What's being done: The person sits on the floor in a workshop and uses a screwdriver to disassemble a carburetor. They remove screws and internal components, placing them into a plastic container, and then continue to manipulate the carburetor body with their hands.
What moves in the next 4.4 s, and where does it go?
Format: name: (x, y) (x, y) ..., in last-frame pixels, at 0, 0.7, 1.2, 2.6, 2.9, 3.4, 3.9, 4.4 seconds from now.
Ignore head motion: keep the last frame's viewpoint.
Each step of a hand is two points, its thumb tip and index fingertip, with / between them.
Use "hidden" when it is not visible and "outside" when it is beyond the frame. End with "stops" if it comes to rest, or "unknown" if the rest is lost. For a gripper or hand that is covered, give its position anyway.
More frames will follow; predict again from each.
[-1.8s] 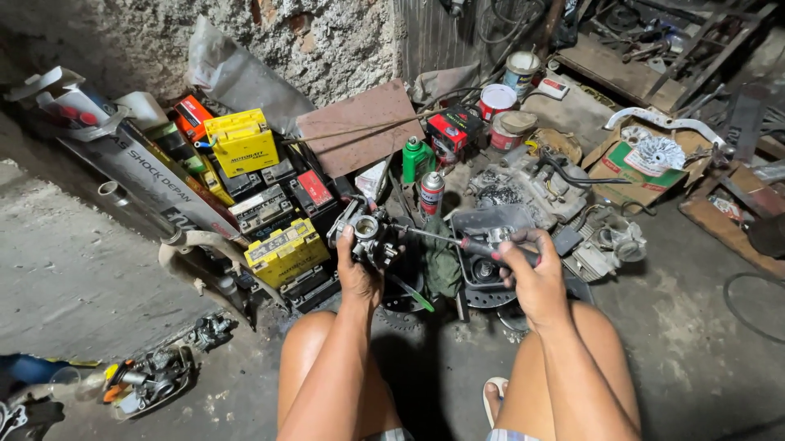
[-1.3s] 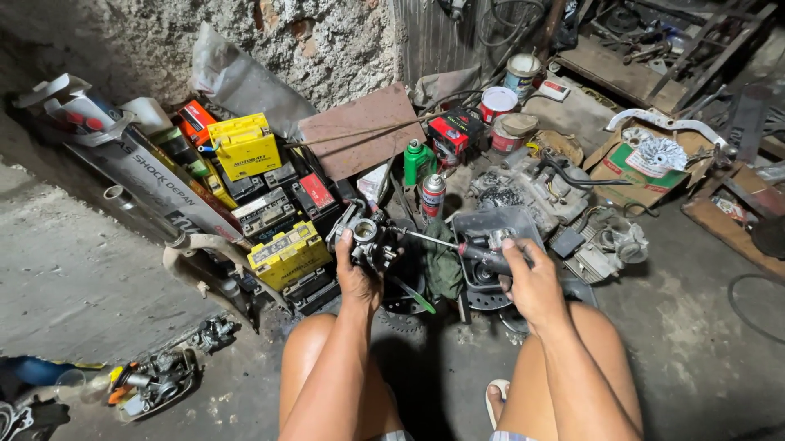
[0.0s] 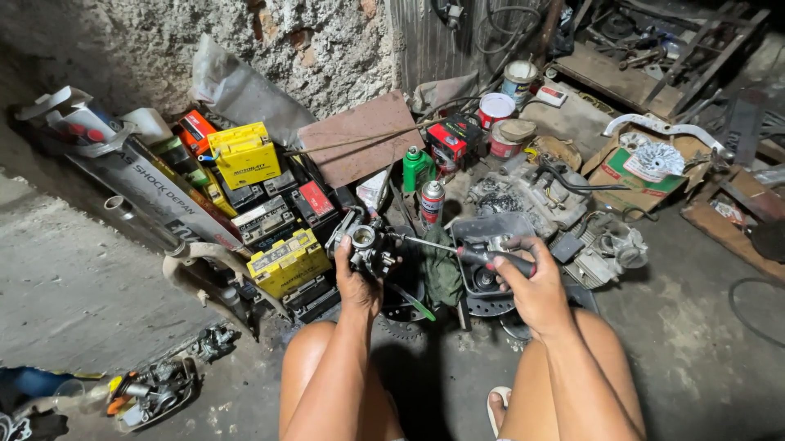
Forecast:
right hand: (496, 258)/(507, 245) (495, 256)/(506, 242) (491, 258)/(505, 242) (499, 255)/(511, 241) (510, 247)/(507, 247) (500, 251)/(505, 245) (513, 244)/(507, 249) (503, 256)/(506, 247)

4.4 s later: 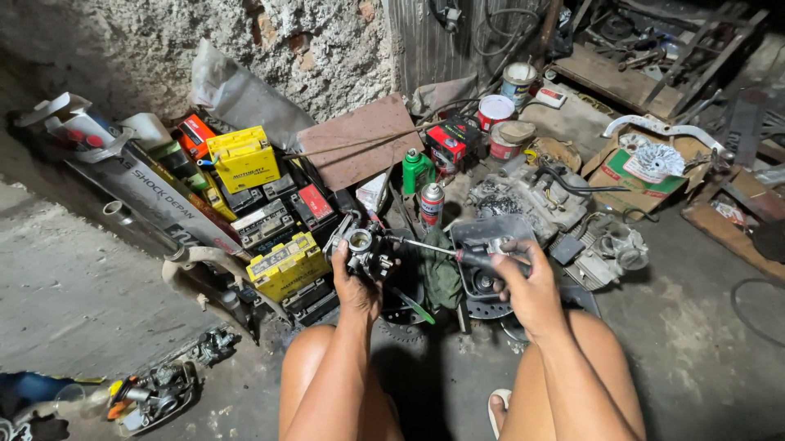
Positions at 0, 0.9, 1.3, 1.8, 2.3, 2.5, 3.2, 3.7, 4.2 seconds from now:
metal carburetor: (362, 249) (362, 250) (361, 251) (363, 253) (362, 253) (365, 251) (394, 260) (401, 258) (404, 258)
black and red screwdriver: (464, 256) (463, 258) (463, 256) (469, 252) (480, 251) (495, 258) (469, 310) (467, 306) (468, 302)
left hand: (341, 239)/(361, 232) (343, 243)/(361, 234) (342, 244)/(360, 235) (342, 245)/(364, 237) (329, 244)/(363, 232) (332, 242)/(366, 230) (374, 247)/(392, 240) (390, 249)/(401, 244) (388, 250)/(402, 247)
right hand: (499, 258)/(502, 249) (506, 249)/(502, 251) (505, 251)/(505, 248) (503, 255)/(521, 235) (519, 244)/(529, 236) (536, 236)/(546, 240) (445, 254)/(445, 263) stops

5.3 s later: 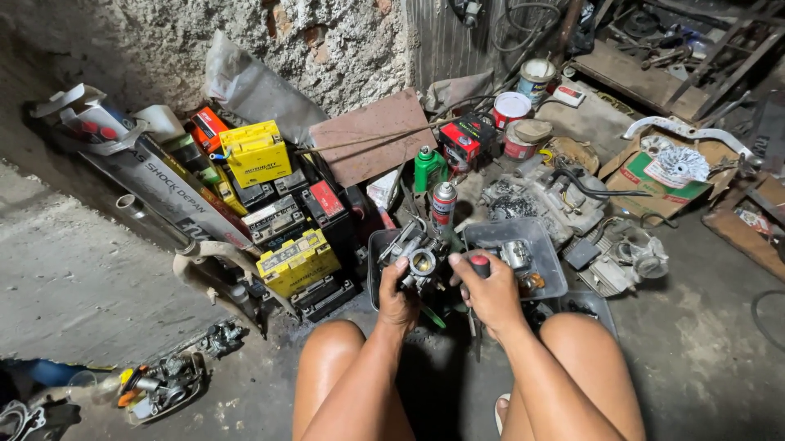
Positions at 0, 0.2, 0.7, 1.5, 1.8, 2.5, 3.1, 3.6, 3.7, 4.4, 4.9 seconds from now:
metal carburetor: (417, 260) (417, 260) (420, 259) (421, 261) (420, 258) (413, 257) (419, 257) (420, 256) (415, 254) (371, 252) (370, 250)
black and red screwdriver: (478, 300) (479, 300) (481, 297) (483, 296) (483, 296) (503, 290) (548, 296) (528, 282) (522, 279) (471, 264) (462, 268)
left hand: (403, 255)/(414, 248) (402, 255)/(416, 247) (405, 252)/(420, 247) (406, 255)/(416, 244) (406, 253)/(417, 244) (397, 250)/(412, 243) (401, 247)/(418, 241) (396, 239)/(422, 236) (386, 238)/(417, 234) (323, 244)/(369, 229) (325, 241)/(371, 228)
right hand: (454, 262)/(457, 268) (457, 263)/(457, 269) (457, 262)/(460, 265) (460, 264)/(462, 264) (459, 261)/(462, 262) (486, 258)/(488, 261) (533, 257)/(543, 252) (581, 244)/(575, 253) (575, 244)/(570, 252) (514, 246)/(516, 253) (489, 260)/(503, 254)

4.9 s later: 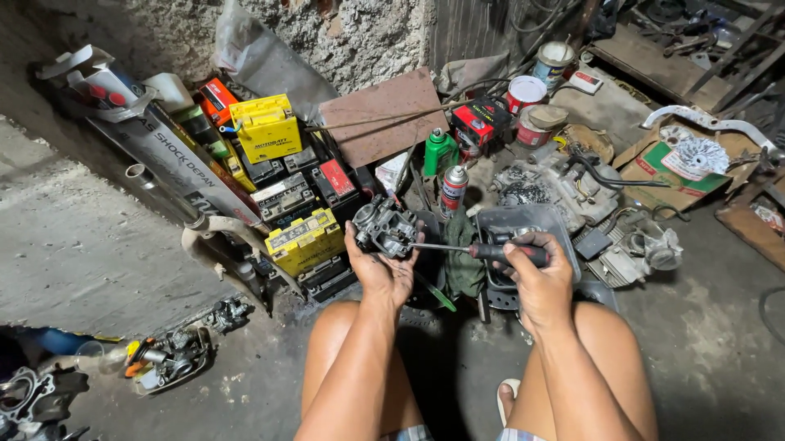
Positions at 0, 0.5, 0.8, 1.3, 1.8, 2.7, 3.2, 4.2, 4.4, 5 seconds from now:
metal carburetor: (386, 229) (383, 230) (390, 228) (411, 229) (404, 229) stops
black and red screwdriver: (478, 251) (478, 251) (489, 250) (493, 244) (493, 246) (489, 244) (489, 240) (503, 235) (512, 231) (587, 252)
left hand: (342, 218)/(387, 207) (342, 223)/(384, 211) (354, 215)/(392, 207) (368, 218)/(407, 213) (369, 211)/(399, 209) (377, 216)/(397, 214) (372, 214)/(395, 216) (363, 212)/(397, 217) (361, 210)/(394, 218) (366, 207)/(393, 217)
right hand: (508, 244)/(522, 239) (507, 244)/(521, 239) (521, 240)/(533, 235) (526, 234)/(537, 232) (523, 235)/(534, 233) (522, 233)/(533, 233) (526, 232)/(533, 238) (542, 231)/(547, 241) (540, 232)/(553, 243) (577, 243)/(581, 238)

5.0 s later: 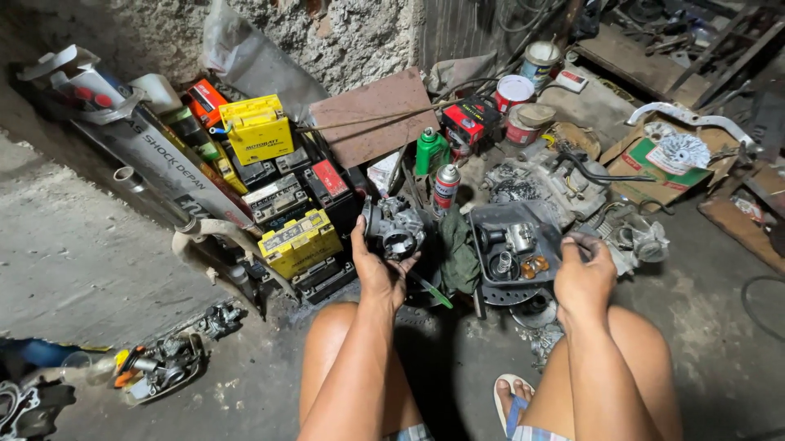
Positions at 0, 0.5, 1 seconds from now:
black and red screwdriver: (579, 246) (461, 246) (454, 256)
right hand: (569, 237)/(573, 232) (456, 261)/(457, 249) (448, 276)/(454, 254)

